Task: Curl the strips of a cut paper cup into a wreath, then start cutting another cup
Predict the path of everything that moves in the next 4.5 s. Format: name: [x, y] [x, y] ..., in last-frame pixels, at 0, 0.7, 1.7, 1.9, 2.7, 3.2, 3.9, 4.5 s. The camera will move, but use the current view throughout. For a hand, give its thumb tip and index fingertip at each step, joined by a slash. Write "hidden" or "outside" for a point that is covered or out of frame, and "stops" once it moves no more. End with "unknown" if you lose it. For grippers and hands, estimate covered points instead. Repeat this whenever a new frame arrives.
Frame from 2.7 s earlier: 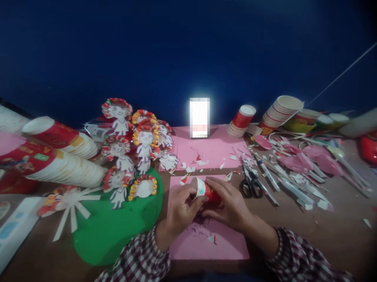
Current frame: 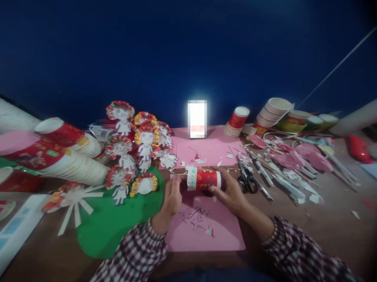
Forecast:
red and white paper cup: [204, 179] [209, 178] [210, 182] [213, 180] [213, 178] [208, 182] [211, 179] [208, 181]
right hand: [210, 188]/[212, 168] [216, 180]/[213, 169] [219, 181]/[213, 169] [222, 180]/[215, 171] [223, 175]/[216, 170] [220, 188]/[217, 165] [223, 185]/[218, 166] [223, 184]/[216, 166]

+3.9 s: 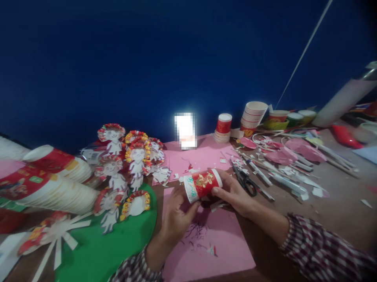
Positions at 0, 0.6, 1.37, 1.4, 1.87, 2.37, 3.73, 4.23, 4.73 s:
red and white paper cup: [203, 185] [200, 188] [204, 188] [204, 188] [184, 174] [187, 173] [194, 169] [205, 172] [194, 169]
black-handled scissors: [243, 179] [243, 179] [243, 179] [243, 179] [243, 179] [239, 180] hidden [224, 163] [226, 168]
left hand: [199, 201]/[198, 188] [186, 187]/[193, 184] [192, 192]/[201, 188] [194, 193]/[201, 188] [178, 187]/[178, 186] [176, 183]/[180, 182] [183, 181]/[185, 179] [184, 172]/[185, 170] [185, 161]/[196, 162]
right hand: [214, 188]/[208, 170] [214, 188]/[207, 171] [214, 185]/[210, 178] [215, 185]/[210, 178] [220, 185]/[215, 180] [247, 187]/[245, 183] unknown

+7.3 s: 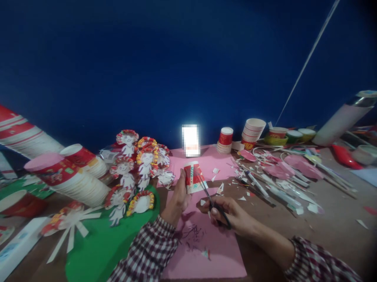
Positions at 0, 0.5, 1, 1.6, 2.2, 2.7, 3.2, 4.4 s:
red and white paper cup: hidden hidden [195, 177] [198, 180] [202, 181] [202, 182] [202, 184] [204, 186]
right hand: [212, 210]/[205, 209] [211, 208]/[206, 209] [210, 208]/[206, 209] [213, 205]/[206, 205] [214, 201]/[210, 207] [215, 201]/[213, 211] [213, 202]/[212, 211] unknown

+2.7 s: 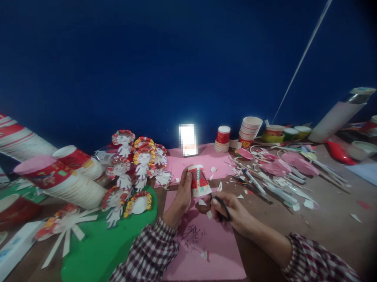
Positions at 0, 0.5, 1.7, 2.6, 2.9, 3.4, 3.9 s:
left hand: [188, 172]/[193, 167] [192, 172]/[196, 171] [194, 174]/[198, 176] stops

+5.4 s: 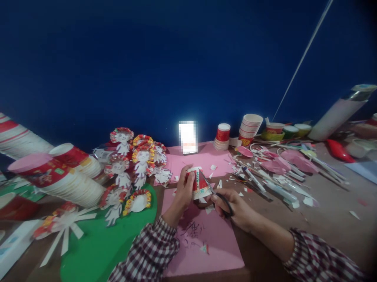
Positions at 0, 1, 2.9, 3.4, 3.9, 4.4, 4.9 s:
black-handled scissors: [214, 193] [209, 199] [211, 206] stops
right hand: [210, 197]/[213, 206] [209, 208]/[206, 210] [204, 214]/[207, 212] [204, 215]/[210, 212] [207, 213]/[213, 211] stops

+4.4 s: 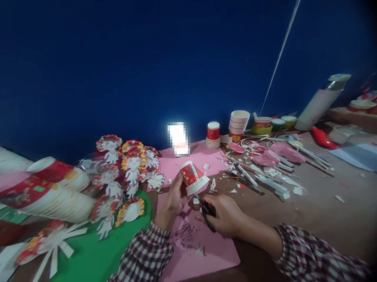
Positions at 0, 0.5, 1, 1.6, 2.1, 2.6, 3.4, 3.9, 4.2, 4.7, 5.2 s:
red and white paper cup: [193, 177] [193, 178] [192, 179] [192, 178] [191, 177] [191, 177] [197, 179] [197, 181] [198, 180] [198, 181] [178, 175]
black-handled scissors: [202, 204] [203, 204] [203, 207] [203, 205] [203, 204] [203, 203] [207, 202] [207, 198] [208, 199] [208, 198] [204, 204]
left hand: [183, 173]/[188, 171] [184, 173]/[189, 172] [183, 172]/[189, 172] [182, 172]/[190, 172] [181, 172]/[190, 171] [180, 172]/[180, 165] [187, 174]/[187, 167] [189, 176]/[187, 168] [190, 176]/[189, 168] [189, 176]/[189, 168] [169, 170]/[175, 168]
right hand: [199, 215]/[207, 211] [199, 215]/[206, 212] [198, 214]/[206, 213] [199, 213]/[204, 213] [199, 211]/[206, 214] [199, 210]/[207, 213] [198, 205]/[202, 209] [198, 204]/[203, 207] [198, 202]/[201, 206] [200, 201]/[203, 206] [197, 213]/[197, 210]

